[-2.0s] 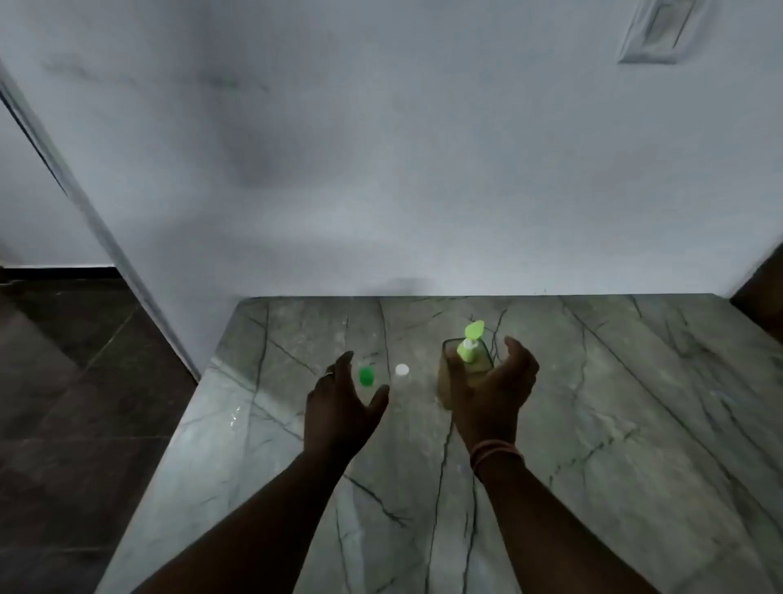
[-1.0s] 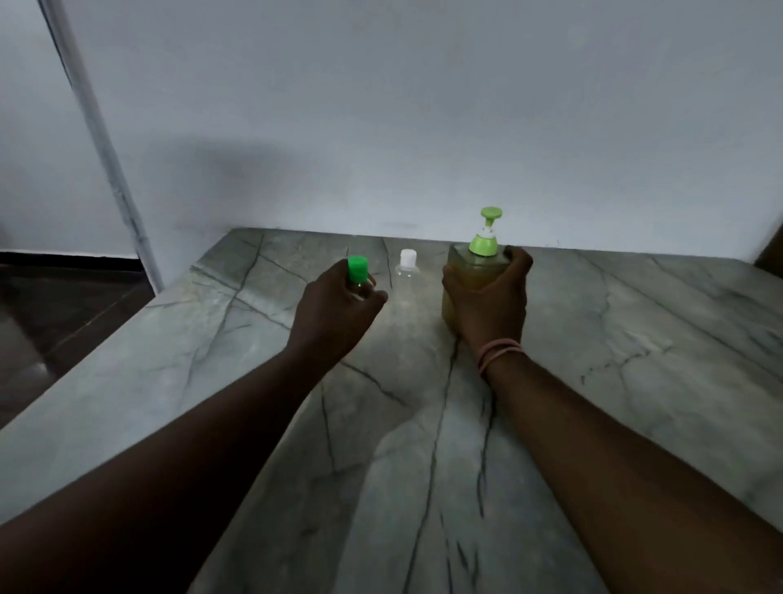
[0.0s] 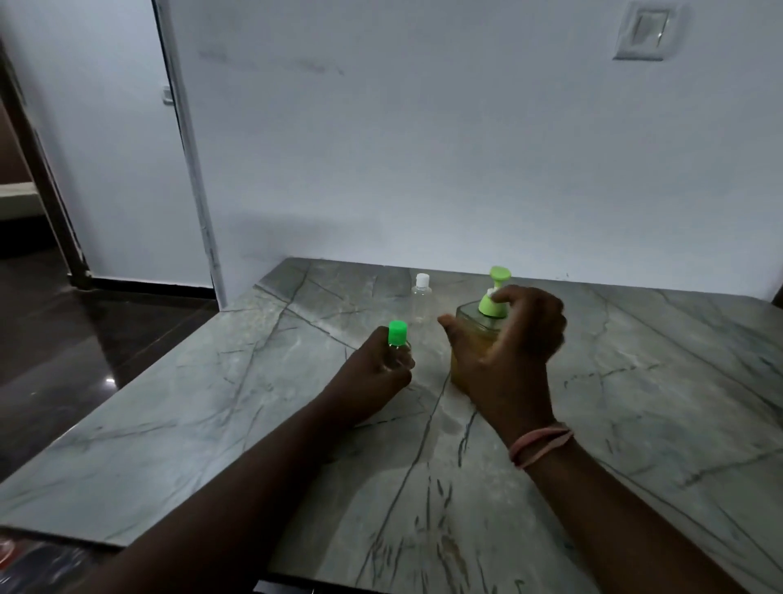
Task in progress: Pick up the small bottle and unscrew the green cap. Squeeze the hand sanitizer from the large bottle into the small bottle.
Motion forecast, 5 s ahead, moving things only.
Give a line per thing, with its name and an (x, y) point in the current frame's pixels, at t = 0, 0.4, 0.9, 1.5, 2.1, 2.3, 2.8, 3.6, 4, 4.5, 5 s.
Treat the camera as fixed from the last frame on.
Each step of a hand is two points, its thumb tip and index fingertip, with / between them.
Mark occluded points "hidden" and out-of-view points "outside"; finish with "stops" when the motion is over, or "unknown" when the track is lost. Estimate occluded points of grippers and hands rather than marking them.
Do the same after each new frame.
small clear plastic bottle: (398, 359) (391, 351) (379, 353) (372, 340) (360, 333) (364, 332) (347, 323) (366, 331) (386, 341) (397, 342) (402, 336)
green bottle cap: (398, 332) (416, 323) (393, 335) (394, 324) (382, 307) (384, 311) (390, 335) (383, 355) stops
left hand: (410, 372)/(408, 350) (411, 356)/(413, 345) (377, 345)/(395, 353) (379, 331)/(388, 332) (354, 313)/(374, 327) (357, 316)/(374, 325) (342, 306)/(352, 309) (364, 317)/(370, 316) (385, 327)/(390, 325) (398, 328)/(401, 326) (399, 327)/(406, 319)
right hand: (441, 323)/(494, 298) (397, 314)/(412, 318) (394, 316)/(394, 330) (395, 302)/(398, 320) (377, 309)/(368, 293) (386, 291)/(389, 312) (384, 337)/(384, 319) (415, 272)/(416, 273) (469, 294)/(507, 287) (478, 291)/(477, 274) (468, 308)/(463, 290)

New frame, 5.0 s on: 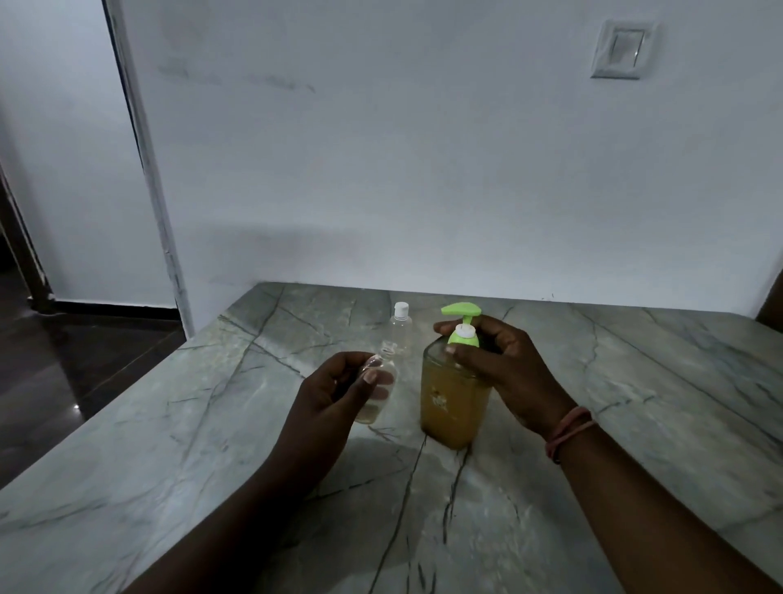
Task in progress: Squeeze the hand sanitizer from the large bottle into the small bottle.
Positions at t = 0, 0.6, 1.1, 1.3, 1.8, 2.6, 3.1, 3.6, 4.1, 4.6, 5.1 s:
small clear plastic bottle: (376, 386) (391, 349) (388, 348) (385, 351) (376, 343) (384, 352) (380, 352) stops
large sanitizer bottle with green pump: (455, 392) (455, 390) (433, 397) stops
left hand: (372, 375)/(381, 365) (387, 336)/(401, 327) (383, 345)/(400, 338) (381, 355)/(397, 340) (378, 346)/(392, 328) (371, 349)/(396, 335) (371, 348)/(391, 336) (367, 344)/(390, 330) (373, 348)/(388, 329) (374, 336)/(390, 328) (368, 344)/(387, 331)
right hand: (450, 350)/(444, 329) (478, 262)/(434, 320) (429, 296)/(414, 323) (420, 297)/(409, 320) (416, 266)/(407, 316) (416, 297)/(416, 320) (409, 278)/(413, 319) (407, 284)/(411, 319) (406, 275)/(410, 320) (394, 264)/(414, 299) (394, 264)/(413, 301)

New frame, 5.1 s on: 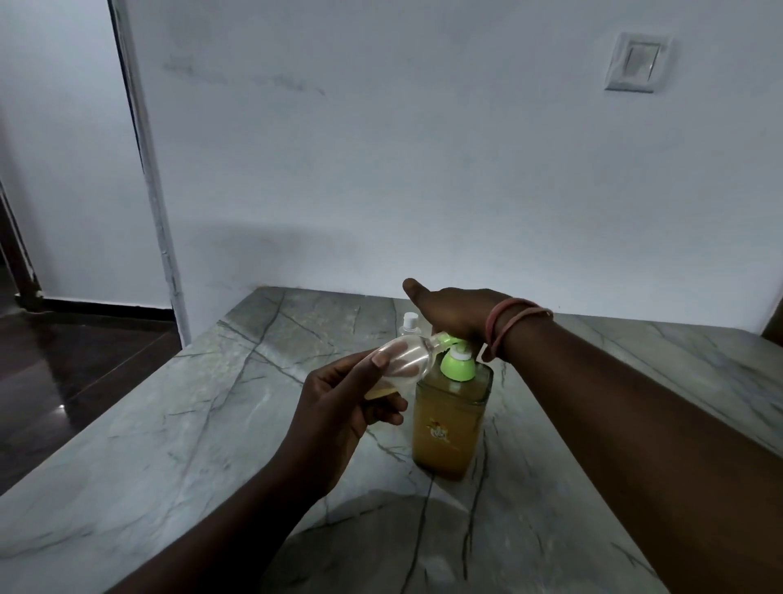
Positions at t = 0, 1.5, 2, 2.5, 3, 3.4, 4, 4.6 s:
right hand: (411, 276)/(427, 314) (441, 290)/(422, 313) (434, 289)/(414, 299) (430, 284)/(431, 301) (422, 276)/(440, 324) (426, 280)/(436, 330) (420, 278)/(442, 325) (423, 275)/(441, 321)

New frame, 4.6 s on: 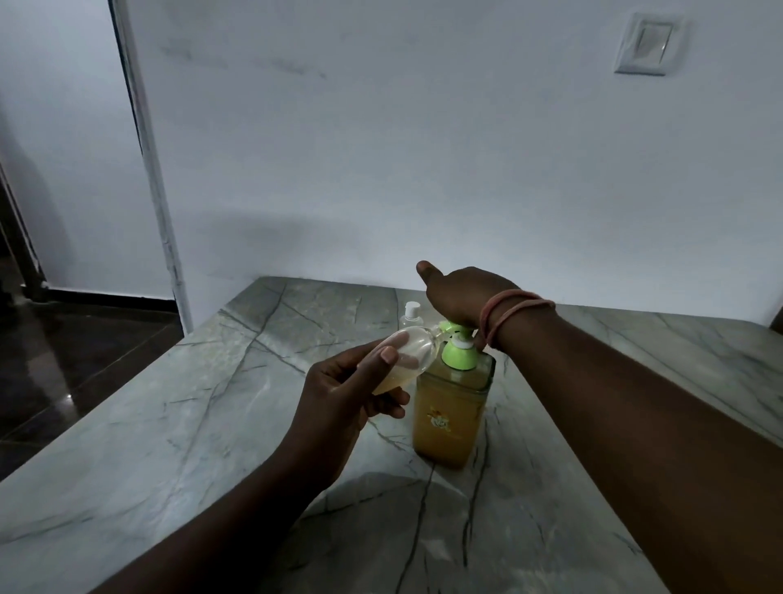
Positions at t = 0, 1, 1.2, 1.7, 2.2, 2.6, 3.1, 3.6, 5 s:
right hand: (423, 262)/(442, 309) (419, 267)/(442, 309) (426, 273)/(440, 304) (425, 267)/(445, 313) (426, 264)/(445, 308) (430, 266)/(451, 292) (430, 269)/(452, 294) (424, 269)/(450, 291) (424, 269)/(438, 311)

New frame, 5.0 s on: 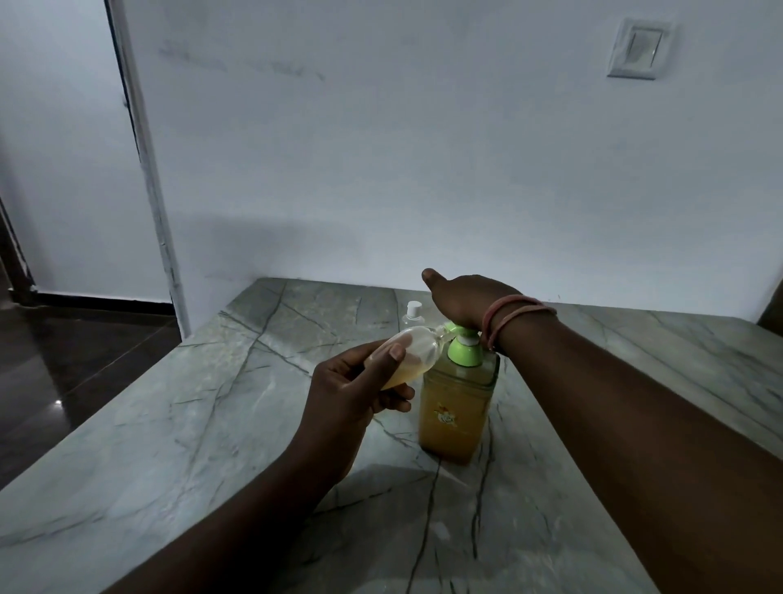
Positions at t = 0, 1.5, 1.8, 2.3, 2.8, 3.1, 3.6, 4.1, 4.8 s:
right hand: (427, 268)/(441, 309) (428, 268)/(447, 303) (431, 270)/(445, 306) (431, 262)/(444, 305) (435, 255)/(443, 303) (456, 281)/(452, 283) (443, 278)/(442, 278) (445, 279)/(445, 279) (432, 262)/(449, 287)

